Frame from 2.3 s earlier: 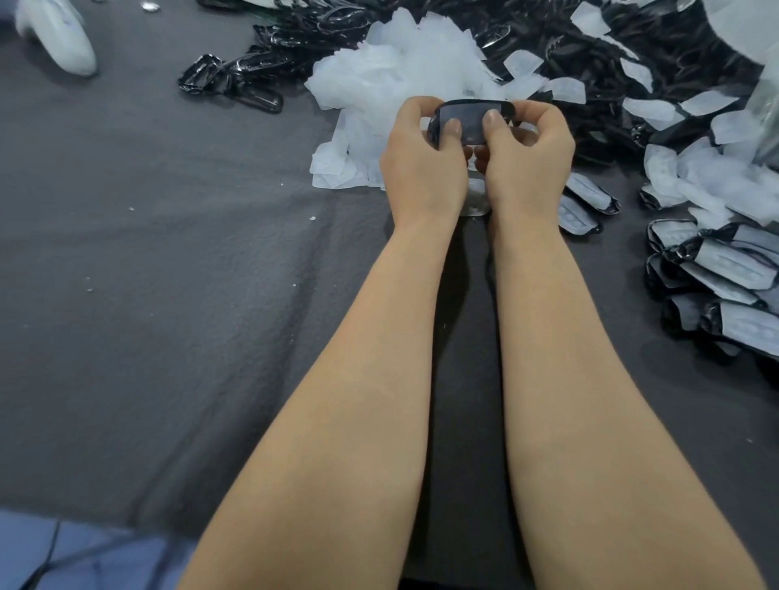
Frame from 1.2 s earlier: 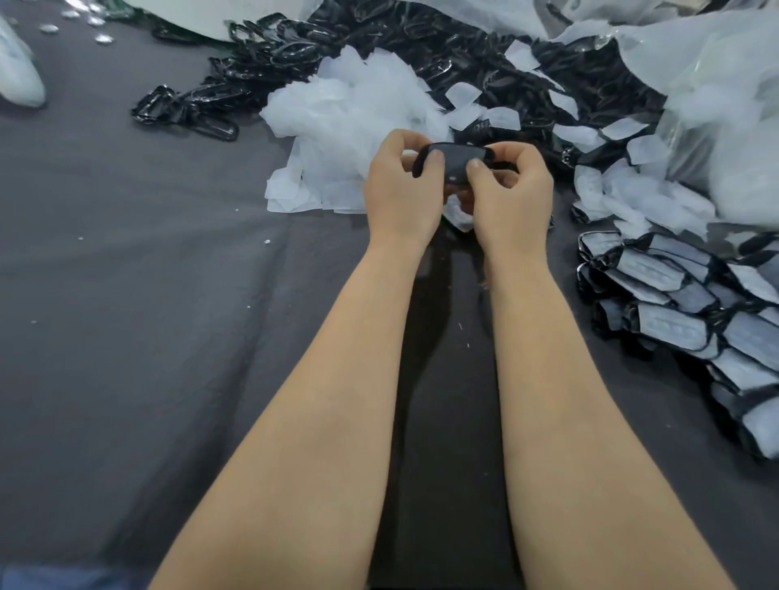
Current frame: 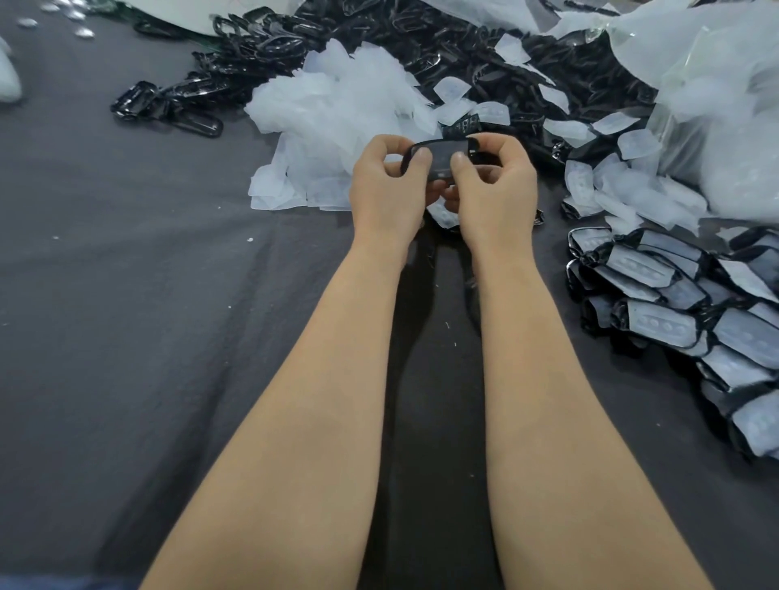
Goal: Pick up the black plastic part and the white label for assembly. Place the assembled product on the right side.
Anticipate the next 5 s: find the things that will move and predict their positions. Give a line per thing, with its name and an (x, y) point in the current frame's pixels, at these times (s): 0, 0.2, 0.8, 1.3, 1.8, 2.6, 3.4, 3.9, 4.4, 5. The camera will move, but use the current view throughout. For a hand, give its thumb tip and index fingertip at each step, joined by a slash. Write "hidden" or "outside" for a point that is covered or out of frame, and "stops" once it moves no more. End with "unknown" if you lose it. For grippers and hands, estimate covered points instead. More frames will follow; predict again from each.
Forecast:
black key fob shell with white label: (439, 158) (445, 159) (444, 157) (444, 159) (444, 165) (449, 166) (727, 229) (719, 253) (712, 274) (712, 274)
left hand: (420, 156)/(419, 153) (428, 161)/(424, 149) (415, 166)/(422, 144) (416, 169)/(426, 145) (420, 158)/(424, 151) (436, 157)/(432, 151) (708, 216)/(673, 200) (638, 162)/(629, 156) (311, 41)/(317, 29) (237, 60)/(226, 52)
right hand: (456, 156)/(464, 145) (465, 161)/(475, 150) (459, 170)/(468, 152) (455, 168)/(468, 154) (463, 163)/(466, 157) (475, 160)/(476, 161) (767, 228)/outside (700, 192)/(696, 171) (357, 77)/(349, 66) (273, 83)/(270, 76)

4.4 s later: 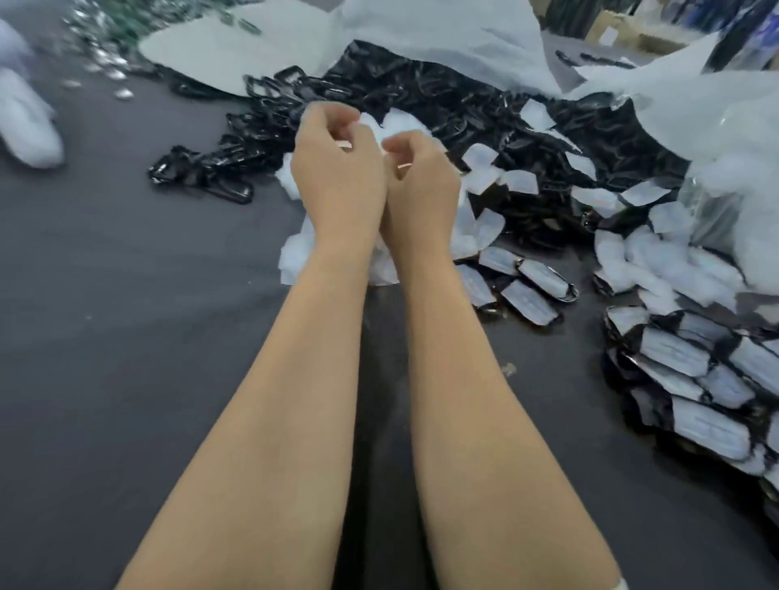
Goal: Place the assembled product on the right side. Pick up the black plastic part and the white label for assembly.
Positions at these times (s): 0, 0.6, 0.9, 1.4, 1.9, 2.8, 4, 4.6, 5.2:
black plastic key fob frame: hidden hidden (319, 101) (454, 134) (452, 219) (455, 225) (455, 213) (455, 212) (465, 216)
black plastic button insert: hidden hidden hidden hidden hidden hidden (481, 213) (508, 207) (484, 216)
left hand: (352, 127)/(358, 116) (274, 132)/(266, 131) (274, 116)/(275, 108) (405, 125)/(419, 135) (422, 216)/(444, 233) (425, 222)/(436, 213) (447, 218)/(456, 201) (423, 216)/(437, 200) (461, 221)/(463, 203)
right hand: (394, 156)/(385, 143) (306, 150)/(302, 140) (317, 108)/(312, 94) (456, 150)/(471, 117) (508, 243)/(488, 218) (518, 226)/(533, 222) (495, 220)/(499, 213) (505, 226)/(508, 208) (500, 211)/(499, 210)

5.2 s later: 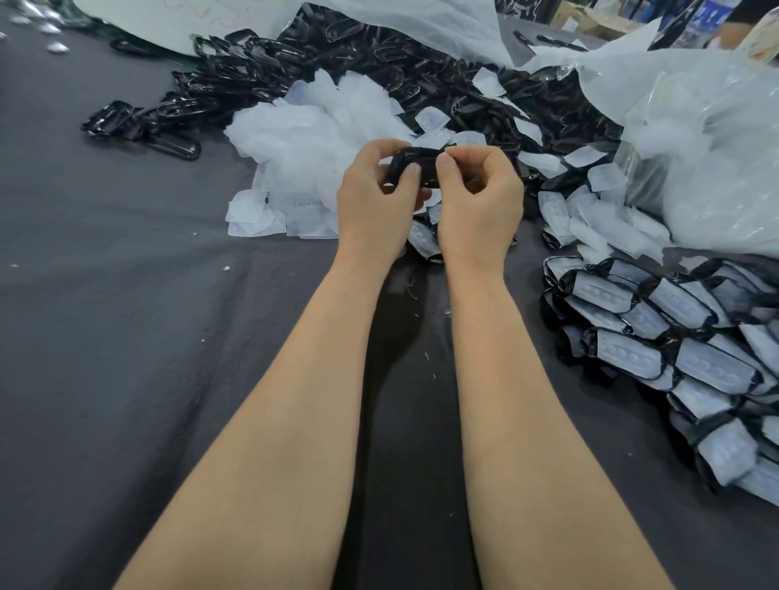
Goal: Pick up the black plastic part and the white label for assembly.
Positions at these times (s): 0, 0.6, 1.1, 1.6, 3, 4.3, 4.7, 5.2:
black plastic key fob frame: (411, 165) (414, 167) (380, 136) (329, 114) (348, 112) (385, 132) (410, 143) (430, 147)
black plastic button insert: (430, 165) (430, 167) (390, 132) (340, 109) (358, 106) (395, 128) hidden hidden
translucent white label: hidden hidden hidden (378, 228) (379, 191) (438, 132) (434, 149) (430, 148)
left hand: (408, 170)/(409, 153) (401, 171)/(410, 150) (362, 142)/(362, 125) (313, 131)/(308, 118) (327, 119)/(326, 105) (366, 140)/(373, 123) (402, 152)/(414, 132) (385, 144)/(415, 130)
right hand: (444, 159)/(444, 159) (440, 165)/(443, 171) (439, 153)/(445, 153) (386, 211)/(387, 215) (386, 183)/(376, 175) (458, 142)/(459, 138) (449, 146)/(447, 145) (451, 145)/(467, 142)

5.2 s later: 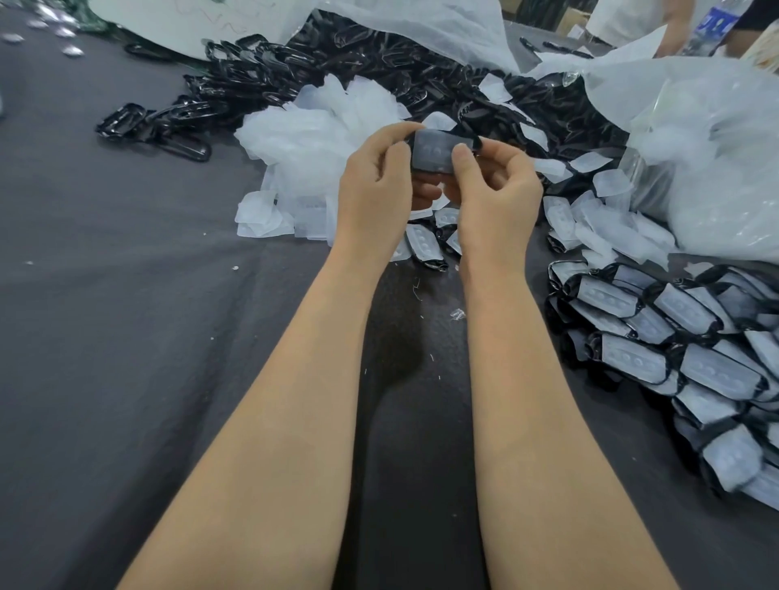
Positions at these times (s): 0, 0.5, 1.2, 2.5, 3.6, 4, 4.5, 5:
black plastic key fob frame: (438, 151) (432, 156) (428, 159) (430, 161) (432, 172) stops
translucent white label: (438, 152) (434, 156) (433, 158) (432, 158) (438, 171) stops
left hand: (394, 148)/(424, 135) (413, 156)/(420, 138) (414, 163)/(418, 144) (422, 167)/(416, 154) (421, 175)/(424, 157) (419, 173)/(420, 152) (426, 179)/(427, 159) (420, 173)/(421, 155)
right hand: (459, 149)/(475, 146) (457, 151)/(459, 155) (461, 147)/(445, 170) (450, 164)/(458, 153) (454, 171)/(462, 163) (461, 166)/(431, 172) (465, 162)/(449, 176) (452, 167)/(437, 174)

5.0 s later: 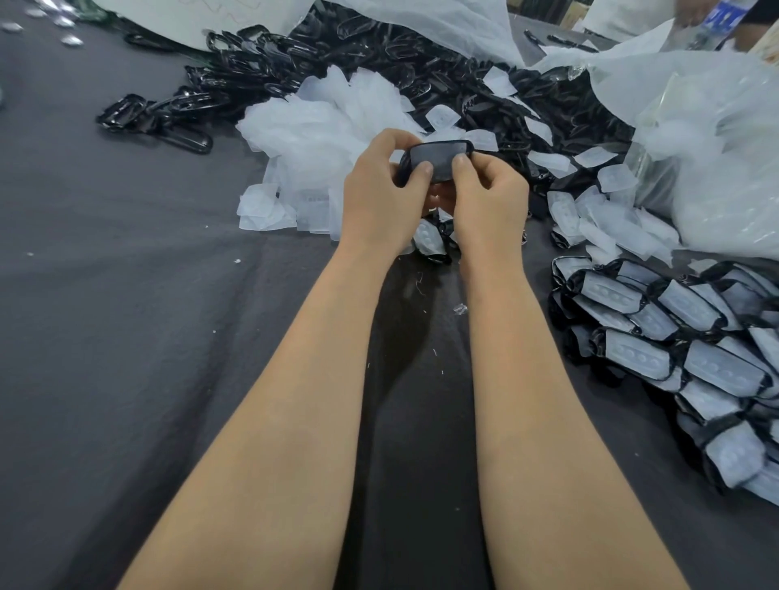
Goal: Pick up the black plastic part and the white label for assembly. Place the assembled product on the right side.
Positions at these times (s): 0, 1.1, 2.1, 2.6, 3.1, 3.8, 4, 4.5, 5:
black plastic key fob frame: (435, 162) (435, 172) (425, 165) (423, 163) (431, 168) (428, 173) (427, 174) (548, 183) (678, 285)
translucent white label: (437, 161) (438, 173) (429, 164) (427, 160) (434, 167) (431, 174) (430, 174) (550, 183) hidden
left hand: (423, 166)/(424, 147) (424, 164)/(425, 164) (414, 172)/(412, 151) (411, 179)/(414, 150) (408, 185)/(411, 156) (404, 165)/(410, 154) (400, 164)/(410, 155) (526, 175)/(510, 156) (641, 268)/(605, 240)
right hand: (456, 160)/(440, 167) (444, 168)/(449, 164) (439, 170)/(447, 156) (435, 176)/(445, 154) (451, 181)/(449, 164) (446, 167)/(446, 167) (447, 169)/(447, 168) (572, 176)/(573, 172) (692, 292)/(702, 280)

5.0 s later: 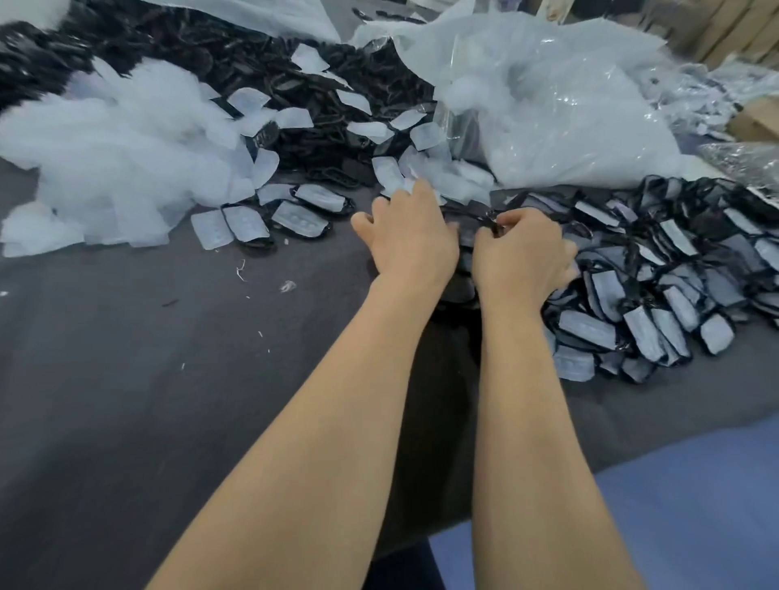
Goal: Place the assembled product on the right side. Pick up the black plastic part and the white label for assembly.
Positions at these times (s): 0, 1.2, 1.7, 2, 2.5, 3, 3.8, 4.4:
black plastic key fob frame: (477, 221) hidden hidden (457, 231) stops
black plastic key fob frame: hidden hidden outside (153, 95) (221, 153) (205, 165) (187, 172) (193, 160)
black plastic button insert: hidden hidden hidden hidden hidden (287, 121) (255, 163) (259, 155)
left hand: (452, 213)/(422, 194) outside outside (103, 43)/(140, 98) (204, 162)/(190, 142) (164, 142)/(153, 132) (182, 142)/(187, 148) (180, 152)/(169, 150)

